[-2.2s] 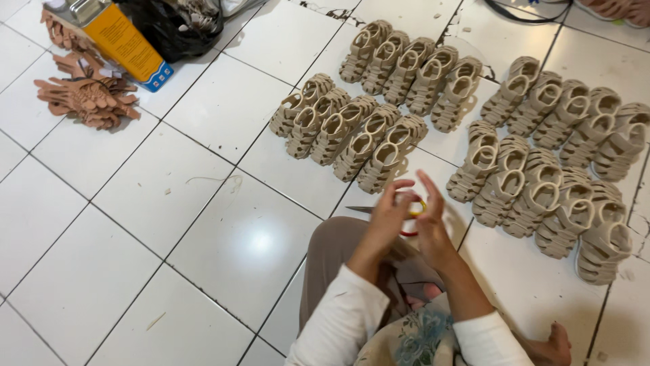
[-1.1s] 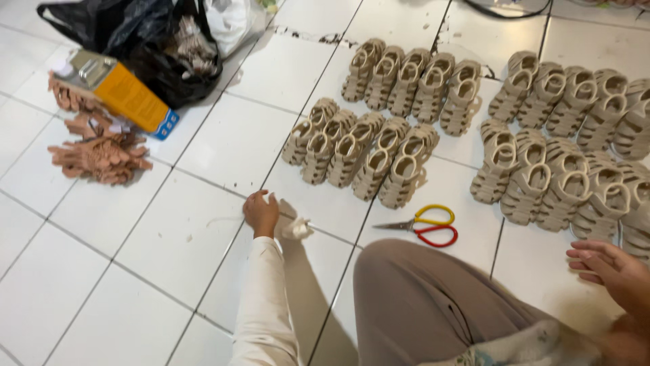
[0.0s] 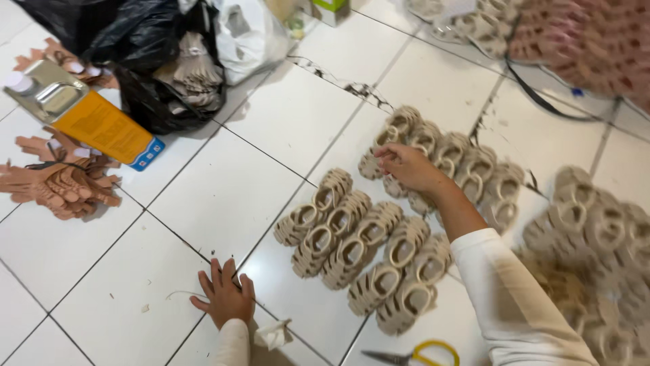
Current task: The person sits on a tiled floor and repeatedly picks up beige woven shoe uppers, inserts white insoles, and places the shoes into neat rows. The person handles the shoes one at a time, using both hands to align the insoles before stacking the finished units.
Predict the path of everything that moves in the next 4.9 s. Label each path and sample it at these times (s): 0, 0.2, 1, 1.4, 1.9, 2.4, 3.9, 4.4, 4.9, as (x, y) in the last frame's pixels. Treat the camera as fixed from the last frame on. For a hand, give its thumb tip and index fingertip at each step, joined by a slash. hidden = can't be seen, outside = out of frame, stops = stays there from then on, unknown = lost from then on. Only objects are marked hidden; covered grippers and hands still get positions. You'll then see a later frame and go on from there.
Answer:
bundle of flat green-yellow shoe boxes: (330, 9) (330, 9) (330, 9) (330, 9) (330, 9) (330, 9) (428, 102) (486, 191) (596, 258)
clear plastic bottle with yellow cap: (295, 19) (295, 19) (295, 19) (295, 19) (295, 19) (307, 12) (462, 124) (606, 288) outside
left hand: (242, 277)/(230, 262) (240, 277)/(230, 263) (350, 112)/(301, 94) (348, 114)/(300, 100) (347, 111)/(301, 101) (348, 111)/(300, 100) (342, 112)/(307, 95) outside outside
right hand: (380, 164)/(375, 160) (376, 136)/(370, 129) (341, 85)/(340, 80) (301, 44)/(292, 27) outside outside (465, 22)/outside outside outside

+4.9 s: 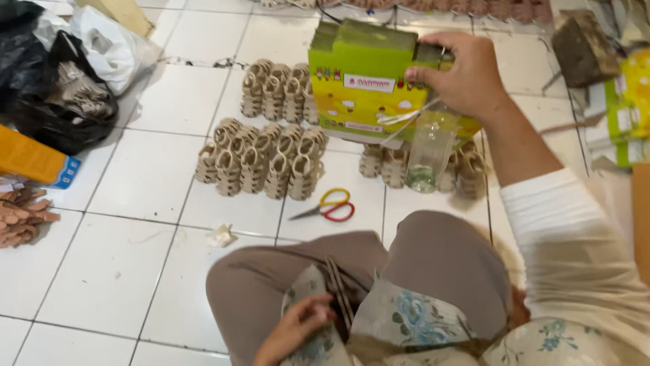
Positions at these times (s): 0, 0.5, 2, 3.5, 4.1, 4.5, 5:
bundle of flat green-yellow shoe boxes: (381, 89) (400, 170) (394, 237) (392, 227) (408, 225) stops
clear plastic bottle with yellow cap: (431, 144) (537, 287) (491, 202) (482, 202) (477, 203) (478, 205) (475, 197)
left hand: (324, 312)/(331, 300) (386, 247)/(361, 196) (366, 229)/(357, 222) (358, 222)/(348, 217) (462, 343)/(486, 321) (394, 361)/(421, 348) (414, 263)/(419, 247)
right hand: (408, 76)/(424, 41) (503, 233)/(518, 182) (505, 182)/(513, 176) (460, 218)/(466, 223) (480, 201)/(492, 189) stops

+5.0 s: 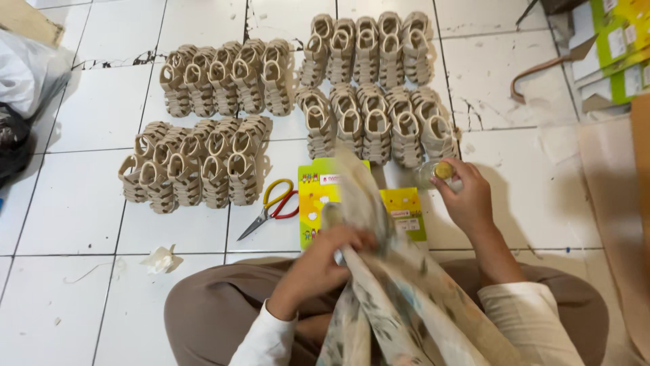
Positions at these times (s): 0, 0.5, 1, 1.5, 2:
clear plastic bottle with yellow cap: (433, 174) (360, 170) (346, 192) (336, 186) (348, 196)
left hand: (354, 275)/(358, 254) (348, 206)/(328, 170) (337, 208)/(324, 178) (332, 203)/(314, 175) (338, 211)/(330, 180)
right hand: (431, 180)/(444, 161) (380, 167)/(386, 158) (364, 190)/(367, 188) (349, 305)/(343, 295) (365, 195)/(374, 180)

